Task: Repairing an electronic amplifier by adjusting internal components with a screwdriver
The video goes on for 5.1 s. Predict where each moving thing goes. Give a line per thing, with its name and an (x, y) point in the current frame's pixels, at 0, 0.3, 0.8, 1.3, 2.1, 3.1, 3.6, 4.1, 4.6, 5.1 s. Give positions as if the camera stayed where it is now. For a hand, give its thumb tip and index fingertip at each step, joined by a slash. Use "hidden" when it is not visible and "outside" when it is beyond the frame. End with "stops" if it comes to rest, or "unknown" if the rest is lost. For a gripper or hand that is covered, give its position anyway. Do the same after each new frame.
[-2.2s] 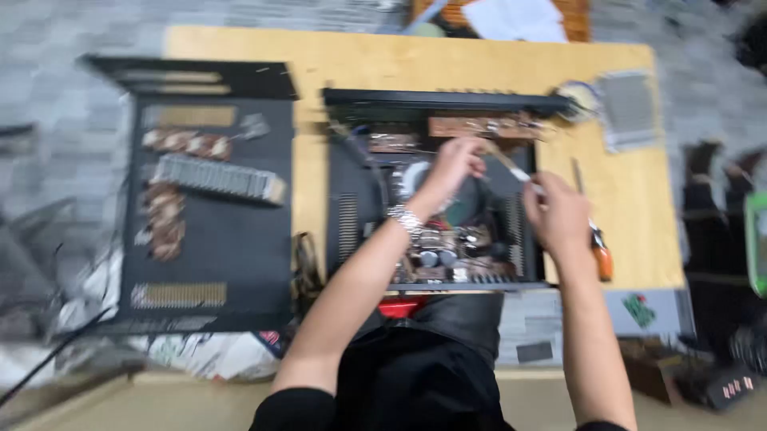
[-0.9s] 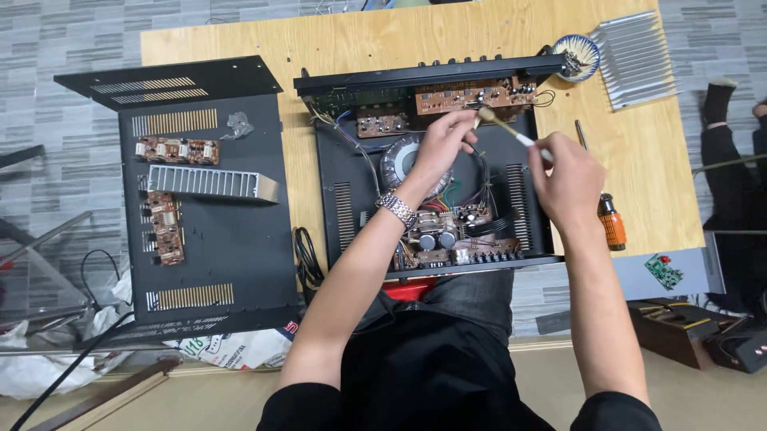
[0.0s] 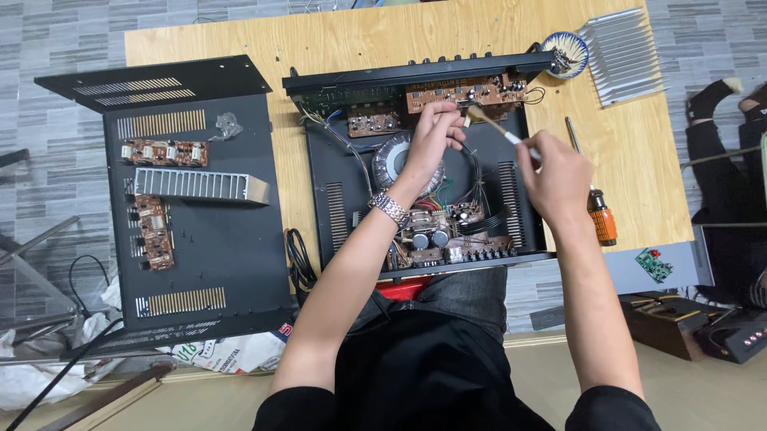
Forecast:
white-handled cleaning brush: (509, 136) (504, 139) (510, 133) (498, 144) (514, 127) (527, 148) (514, 153) (515, 150) (520, 148) (522, 145)
left hand: (455, 110)/(454, 107) (454, 109)/(453, 106) (452, 105)/(454, 105) (452, 103)/(454, 103) (467, 140)/(468, 106) (466, 134)/(467, 113) stops
right hand: (520, 147)/(527, 147) (514, 150)/(521, 150) (522, 143)/(529, 147) (508, 151)/(521, 154) (529, 141)/(532, 138) (536, 161)/(524, 147) (524, 168)/(509, 150) (525, 166)/(511, 147) (526, 164)/(514, 147) (527, 164)/(517, 147)

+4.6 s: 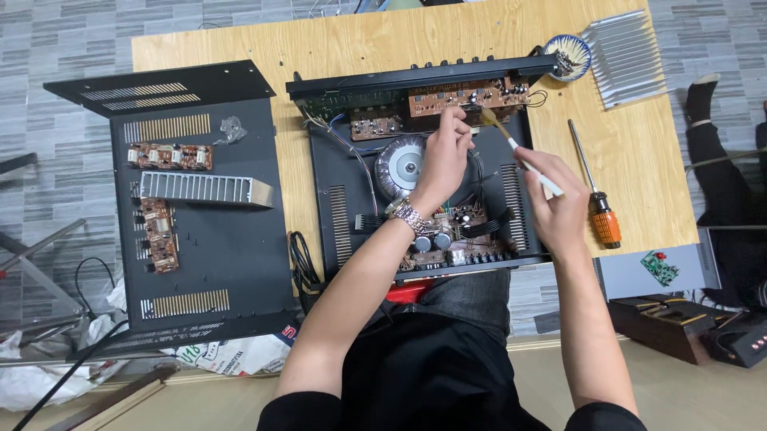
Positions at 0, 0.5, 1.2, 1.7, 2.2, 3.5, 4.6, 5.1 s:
white-handled cleaning brush: (520, 153) (523, 150) (521, 158) (526, 154) (530, 152) (535, 154) (488, 140) (487, 140)
left hand: (468, 136)/(465, 117) (466, 137)/(466, 118) (467, 136)/(465, 118) (467, 136)/(466, 118) (466, 135)/(466, 118) (458, 153)/(457, 124) (454, 164)/(451, 134) (450, 161)/(453, 126)
right hand: (527, 169)/(515, 152) (528, 169)/(518, 152) (525, 168)/(515, 157) (531, 165)/(519, 154) (533, 165)/(523, 150) (490, 141)/(488, 127) (465, 110)/(470, 123) (462, 111)/(473, 127)

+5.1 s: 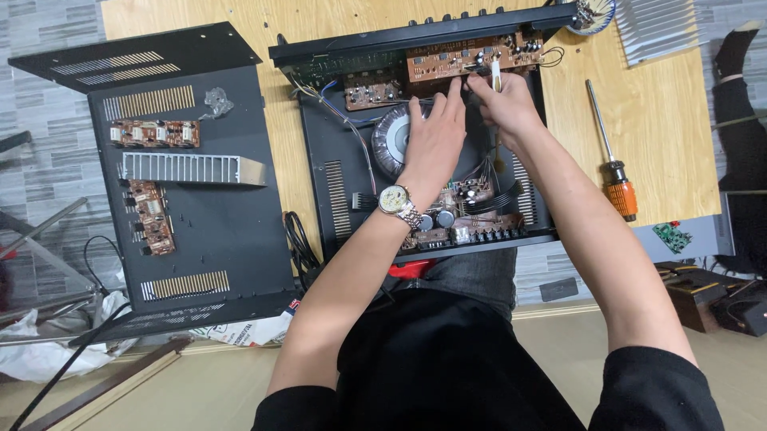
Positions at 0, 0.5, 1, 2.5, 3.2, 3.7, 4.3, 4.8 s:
white-handled cleaning brush: (496, 108) (497, 109) (495, 104) (494, 100) (497, 99) (564, 100) (567, 115) (526, 96)
left hand: (456, 132)/(459, 92) (461, 134)/(458, 95) (460, 137)/(454, 100) (463, 141)/(457, 95) (464, 138)/(456, 95) (510, 146)/(502, 113) (489, 131)/(478, 104) (473, 135)/(450, 96)
right hand: (469, 75)/(481, 93) (481, 78)/(480, 91) (475, 78)/(475, 94) (472, 80)/(473, 92) (477, 77)/(479, 90) (584, 65)/(539, 71) (606, 125)/(600, 124) (539, 114)/(546, 109)

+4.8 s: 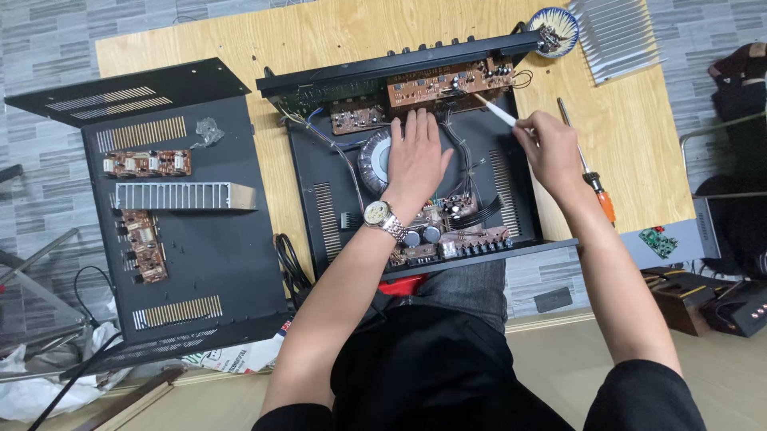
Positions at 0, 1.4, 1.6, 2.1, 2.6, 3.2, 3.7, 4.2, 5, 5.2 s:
white-handled cleaning brush: (501, 114) (521, 125) (512, 117) (514, 105) (514, 106) (549, 108) (548, 105) (553, 94) (558, 96) (554, 88)
left hand: (453, 152)/(429, 117) (453, 165)/(439, 123) (453, 164)/(438, 122) (453, 167)/(440, 125) stops
right hand: (515, 130)/(520, 125) (540, 151)/(549, 147) (526, 138)/(533, 135) (525, 128)/(533, 124) (522, 130)/(533, 128) (561, 125)/(567, 119) (562, 115)/(568, 107) (570, 99)/(574, 97) (570, 101)/(566, 106) (566, 98)/(554, 104)

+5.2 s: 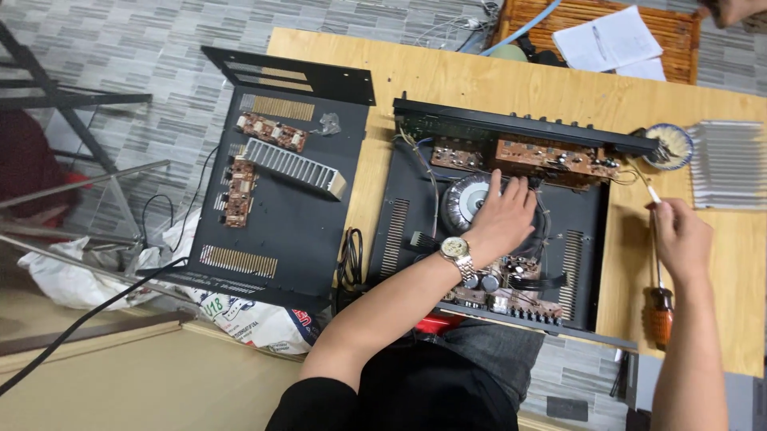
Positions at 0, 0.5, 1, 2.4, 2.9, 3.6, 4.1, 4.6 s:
white-handled cleaning brush: (653, 194) (673, 247) (516, 194) (479, 150) (471, 156) (482, 152) (474, 163) (488, 159)
left hand: (535, 229)/(535, 191) (597, 232)/(578, 225) (512, 208)/(511, 209) (479, 154)/(468, 155) (471, 160)/(457, 162) (476, 158)/(468, 162) (462, 168)/(463, 163) (481, 163)/(478, 162)
right hand: (663, 207)/(648, 209) (683, 267)/(688, 255) (513, 274)/(522, 240) (547, 281)/(548, 270) stops

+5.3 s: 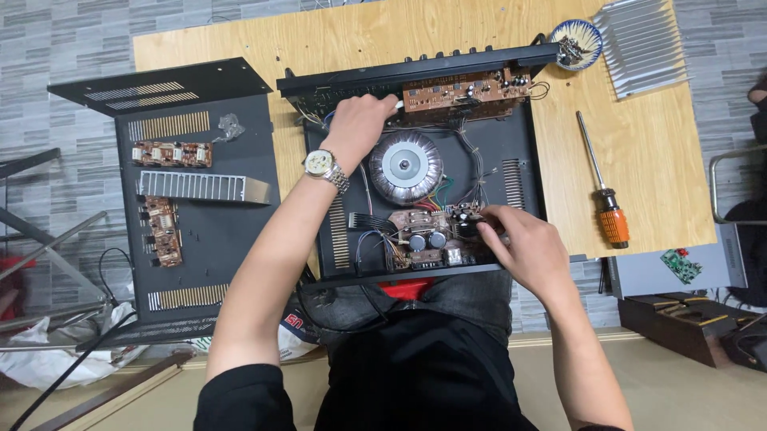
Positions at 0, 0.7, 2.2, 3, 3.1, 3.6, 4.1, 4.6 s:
white-handled cleaning brush: (398, 105) (392, 112) (498, 104) (496, 102) (494, 103) (501, 100) stops
left hand: (393, 108)/(390, 109) (383, 119)/(382, 124) (456, 119)/(441, 111) (455, 120)/(439, 111) (460, 119)/(444, 109) (455, 118)/(439, 109) stops
right hand: (483, 224)/(481, 213) (480, 224)/(480, 212) (485, 104)/(471, 117) (485, 101)/(471, 113) (483, 102)/(469, 114) (488, 100)/(474, 112) stops

